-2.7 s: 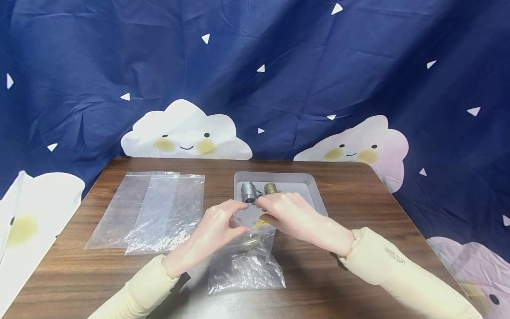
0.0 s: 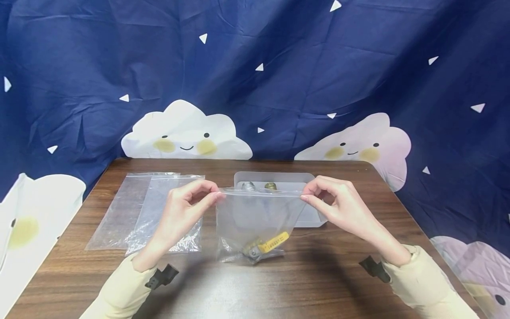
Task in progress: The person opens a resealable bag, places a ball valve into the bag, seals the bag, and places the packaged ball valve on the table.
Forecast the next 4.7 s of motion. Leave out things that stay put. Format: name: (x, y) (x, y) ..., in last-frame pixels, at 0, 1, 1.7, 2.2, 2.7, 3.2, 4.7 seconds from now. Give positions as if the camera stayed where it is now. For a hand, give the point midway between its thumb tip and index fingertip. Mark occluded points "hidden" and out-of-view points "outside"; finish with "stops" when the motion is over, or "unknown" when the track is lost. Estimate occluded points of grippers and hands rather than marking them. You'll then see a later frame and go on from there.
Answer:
left hand: (226, 196) (231, 195) (241, 198) (249, 198) (251, 197) (258, 202) (247, 201)
right hand: (308, 198) (303, 194) (299, 198) (295, 200) (291, 202) (283, 204) (282, 203)

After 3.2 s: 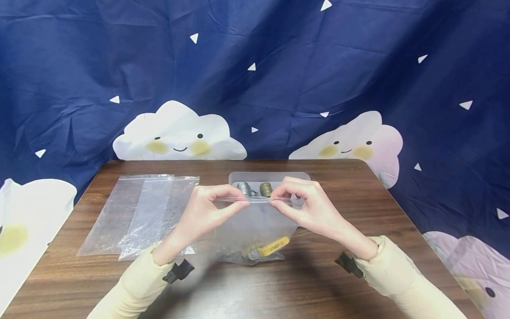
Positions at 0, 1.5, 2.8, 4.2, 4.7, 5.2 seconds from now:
brass ball valve with yellow handle: (257, 253) (257, 253) (253, 251) (244, 254) stops
left hand: (252, 203) (241, 201) (232, 196) (235, 198) (236, 199) (228, 192)
right hand: (277, 204) (276, 203) (302, 202) (294, 219) (274, 247) (271, 250)

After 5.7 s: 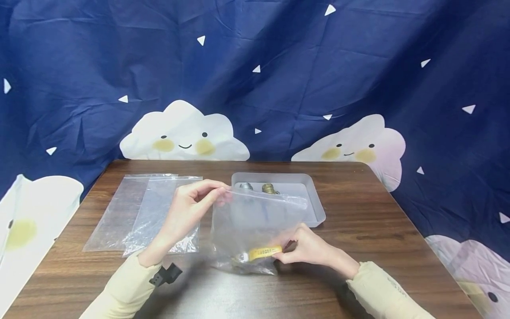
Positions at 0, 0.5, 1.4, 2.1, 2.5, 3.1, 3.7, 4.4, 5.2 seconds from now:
clear resealable plastic bag: (253, 229) (254, 233) (256, 234) (264, 237) (272, 236) (289, 236) (306, 232) (320, 230) (335, 224)
brass ball valve with yellow handle: (249, 258) (257, 273) (261, 275) (269, 277) (276, 275) (291, 274) (307, 270) (323, 265) (338, 257)
left hand: (233, 190) (234, 189) (228, 188) (241, 222) (237, 232) (201, 229) (171, 221) (147, 220) (145, 222)
right hand: (279, 255) (285, 252) (284, 239) (294, 242) (302, 242) (319, 242) (334, 240) (350, 237) (365, 230)

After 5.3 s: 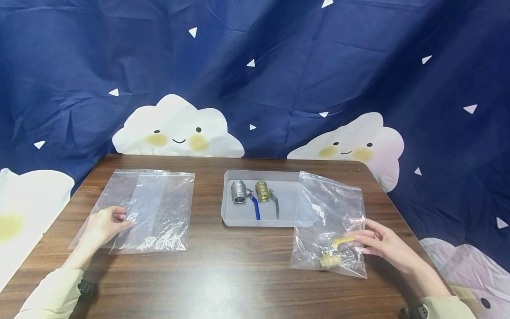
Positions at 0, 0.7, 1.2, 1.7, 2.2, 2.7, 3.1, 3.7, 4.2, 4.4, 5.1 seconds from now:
clear resealable plastic bag: (330, 224) (342, 221) (348, 219) (348, 216) (345, 209) (343, 206) stops
brass ball valve with yellow handle: (331, 256) (346, 249) (353, 244) (354, 237) (353, 229) stops
right hand: (360, 231) (374, 227) (379, 223) (375, 216) (371, 207) (369, 207) (367, 208) (378, 205) (365, 208) (357, 210) (307, 227)

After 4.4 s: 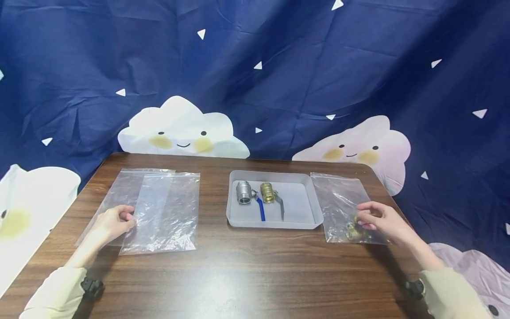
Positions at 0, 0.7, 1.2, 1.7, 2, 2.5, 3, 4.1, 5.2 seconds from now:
clear resealable plastic bag: (164, 211) (165, 214) (169, 215) (173, 219) (175, 221) (178, 225) (186, 228) (190, 238) (194, 242)
left hand: (139, 216) (142, 217) (146, 220) (149, 225) (151, 226) (154, 230) (161, 232) (167, 217) (166, 200)
right hand: (362, 213) (313, 229) (265, 240) (235, 241) (231, 239) (227, 238) (224, 242) (229, 250) (237, 261)

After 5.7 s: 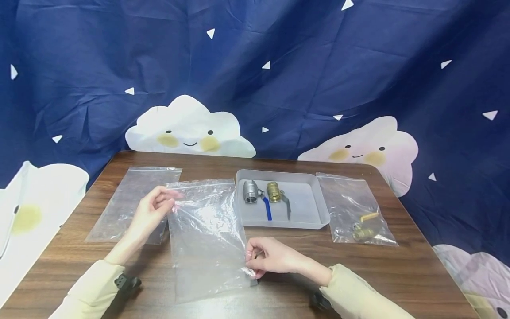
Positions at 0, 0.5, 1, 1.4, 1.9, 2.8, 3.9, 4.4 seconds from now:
clear resealable plastic bag: (209, 237) (219, 234) (226, 236) (229, 240) (233, 245) (239, 250) (243, 258) (242, 258)
left hand: (182, 197) (195, 189) (202, 187) (206, 190) (212, 193) (223, 193) (239, 203) (242, 204)
right hand: (253, 264) (264, 264) (270, 264) (271, 260) (277, 240) (279, 206) stops

